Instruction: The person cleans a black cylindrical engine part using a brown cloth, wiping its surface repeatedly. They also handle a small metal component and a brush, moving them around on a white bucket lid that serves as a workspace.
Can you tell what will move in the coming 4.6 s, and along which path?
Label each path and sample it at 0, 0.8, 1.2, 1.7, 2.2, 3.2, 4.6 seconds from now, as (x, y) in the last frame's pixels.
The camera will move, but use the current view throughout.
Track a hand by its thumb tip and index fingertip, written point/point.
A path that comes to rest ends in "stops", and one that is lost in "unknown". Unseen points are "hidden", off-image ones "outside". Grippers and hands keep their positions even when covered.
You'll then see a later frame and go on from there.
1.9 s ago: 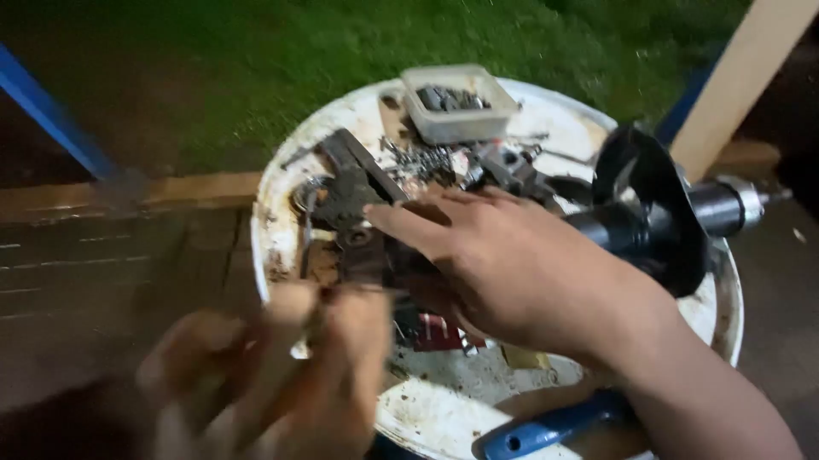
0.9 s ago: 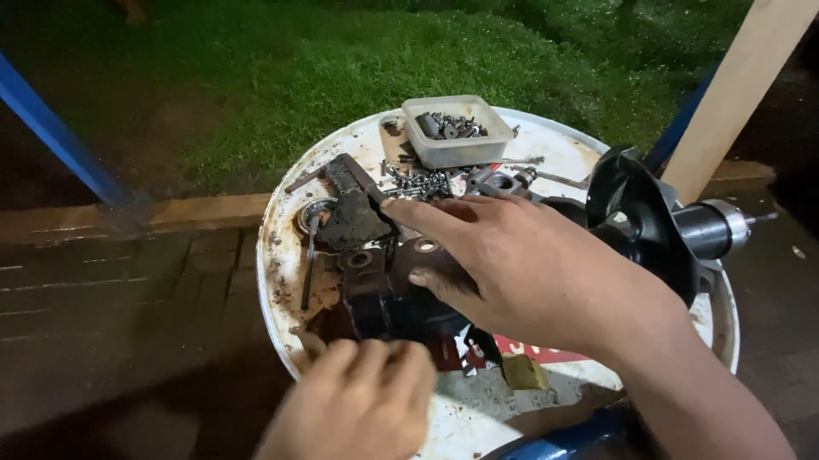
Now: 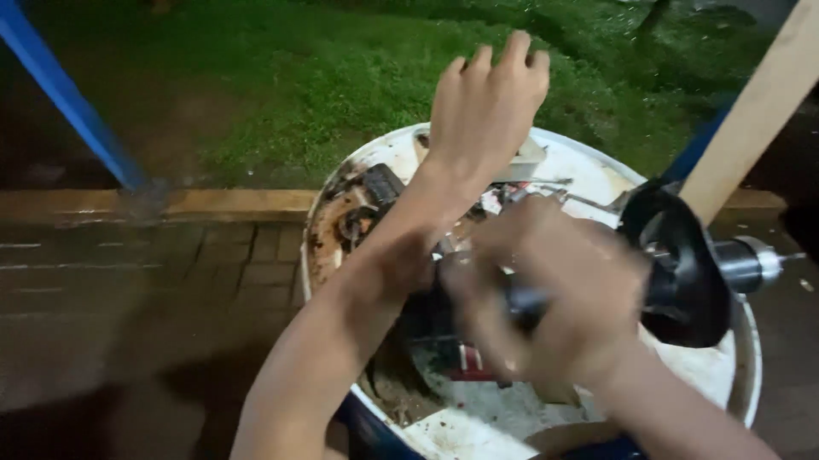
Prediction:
small dark scouring rag: hidden hidden hidden (523, 102) (522, 141) hidden hidden
left hand: (517, 73)/(523, 71) (509, 85)/(522, 80) (510, 95)/(534, 71) (510, 93)/(523, 88) (518, 125)/(531, 125) (510, 140)/(522, 130) unknown
right hand: (494, 256)/(461, 290) (215, 369)/(205, 356) (148, 459)/(110, 417) (212, 393)/(188, 368) (557, 136)/(564, 113) (487, 278)/(470, 286) (464, 340)/(469, 336)

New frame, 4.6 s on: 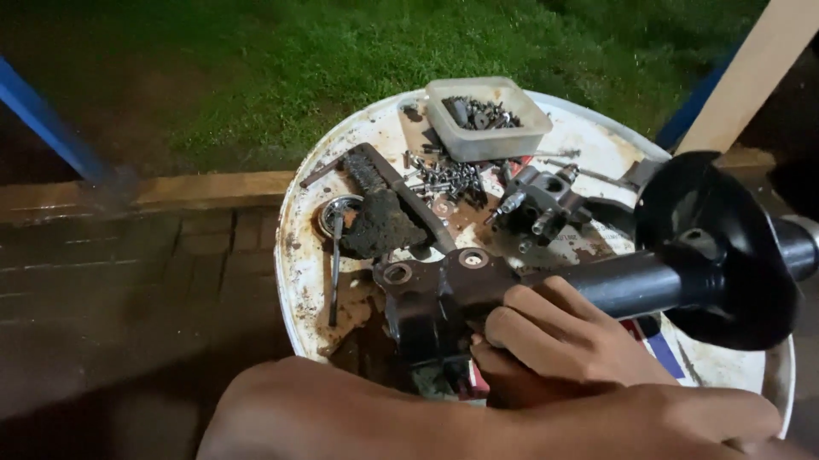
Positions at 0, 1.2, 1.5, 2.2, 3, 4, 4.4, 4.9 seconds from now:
small dark scouring rag: hidden (528, 349) (528, 354) (528, 364) (528, 331) (533, 322) (538, 334) (545, 350)
right hand: (481, 365)/(487, 357) (494, 334)/(487, 323) (495, 379)/(515, 393) (491, 340)/(499, 345) (492, 309)/(483, 308) (492, 309)/(475, 301) (503, 345)/(494, 340) (530, 419)/(521, 431)

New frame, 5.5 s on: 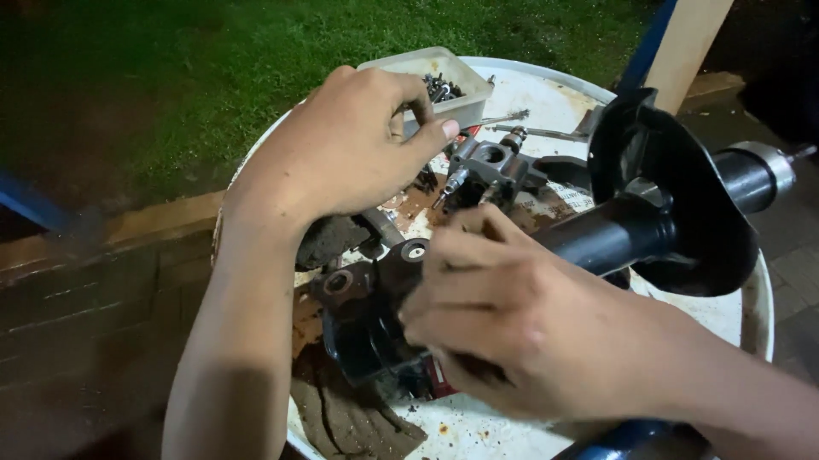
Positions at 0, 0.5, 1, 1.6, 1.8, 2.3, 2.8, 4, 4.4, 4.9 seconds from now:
small dark scouring rag: (480, 368) (471, 362) (463, 357) (529, 273) (469, 298) (426, 255) (420, 214) (647, 213) (494, 296) (493, 298)
left hand: (449, 126)/(413, 152) (449, 131)/(422, 150) (448, 129)/(418, 151) (434, 117)/(413, 149) (433, 119)/(411, 148) (401, 102)/(411, 85) (399, 95)/(415, 69) (417, 104)/(406, 111) (412, 101)/(402, 98) (422, 118)/(418, 100)
right hand: (427, 346)/(414, 359) (416, 423)/(467, 420) (430, 339)/(407, 342) (466, 257)/(447, 261) (430, 312)/(416, 306) (421, 269)/(406, 272) (445, 222)/(426, 232) (640, 241)/(630, 206) (525, 308)/(515, 300) (543, 301)/(521, 297)

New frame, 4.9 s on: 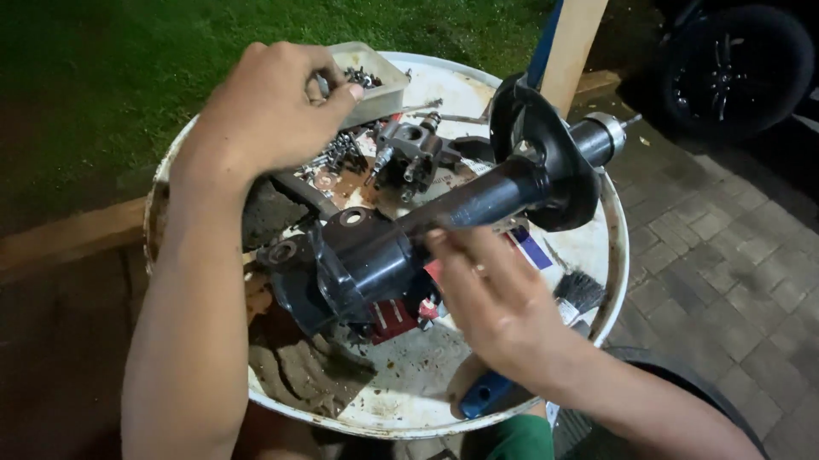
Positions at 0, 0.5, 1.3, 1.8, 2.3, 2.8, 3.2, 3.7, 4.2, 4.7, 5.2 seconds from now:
small dark scouring rag: (422, 243) (539, 209) (544, 209) (544, 213) (540, 216) (538, 198) (540, 182) (547, 191) (553, 201) (543, 210) (534, 219)
left hand: (350, 101)/(345, 88) (348, 99)/(346, 92) (350, 91)/(338, 85) (359, 94)/(345, 93) (366, 97)/(351, 97) (355, 84)/(340, 95) (354, 89)/(344, 96) (359, 91)/(349, 107) (352, 91)/(344, 96) (364, 102)/(356, 103) (358, 90)/(349, 84)
right hand: (460, 241)/(443, 239) (547, 223)/(549, 212) (557, 208)/(554, 201) (553, 227)/(543, 219) (544, 233)/(538, 224) (548, 215)/(539, 209) (556, 188)/(550, 194) (547, 181)/(553, 169) (567, 213)/(553, 201) (478, 176)/(493, 175) (549, 175)/(550, 179)

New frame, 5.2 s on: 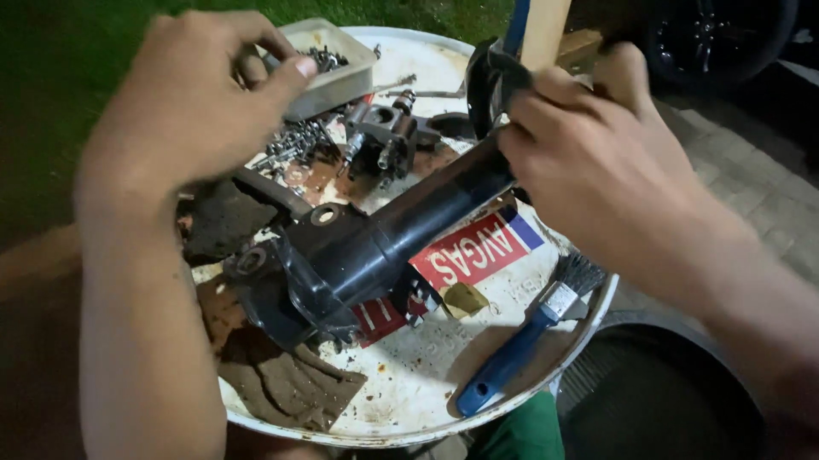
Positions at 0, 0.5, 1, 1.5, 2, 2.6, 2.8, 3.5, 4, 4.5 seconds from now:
small dark scouring rag: (517, 198) (511, 206) hidden hidden hidden (400, 297) (395, 263) (429, 254) (410, 260) (391, 231)
left hand: (306, 73)/(297, 66) (302, 62)/(290, 69) (306, 67)/(288, 65) (307, 66)/(288, 67) (317, 71)/(290, 74) (311, 75)/(306, 64) (310, 83)/(306, 61) (311, 75)/(309, 81) (314, 73)/(308, 67) (306, 78)/(297, 47)
right hand: (529, 149)/(530, 154) (551, 216)/(520, 206) (552, 193)/(523, 191) (538, 184)/(536, 190) (423, 268)/(431, 269) (409, 286)/(412, 306) (412, 269)/(396, 267) (445, 252)/(438, 261) (420, 262)/(409, 267) (402, 242)/(395, 245)

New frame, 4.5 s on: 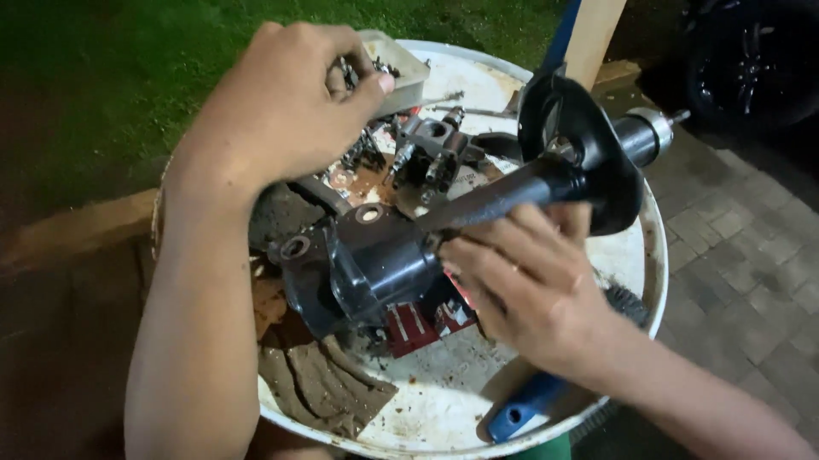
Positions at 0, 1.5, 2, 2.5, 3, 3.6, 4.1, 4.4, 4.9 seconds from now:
small dark scouring rag: (438, 243) hidden hidden (437, 380) stops
brown cloth: (322, 387) (322, 387) (322, 387) (261, 216) (348, 139) (250, 77) (288, 90) (290, 94) (285, 109)
left hand: (379, 86)/(370, 54) (364, 90)/(354, 96) (362, 74)/(365, 91) (75, 90)/(153, 117) (332, 117)/(309, 110) (258, 13)/(249, 6) (284, 62)/(271, 62) (264, 62)/(268, 64) (270, 59)/(272, 88)
right hand: (453, 256)/(448, 258) (351, 397)/(390, 399) (350, 394)/(365, 388) (294, 158)/(294, 175) (338, 54)/(350, 89) (423, 55)/(421, 65) (387, 104)/(394, 107) (377, 112)/(379, 115) (374, 138)/(382, 132)

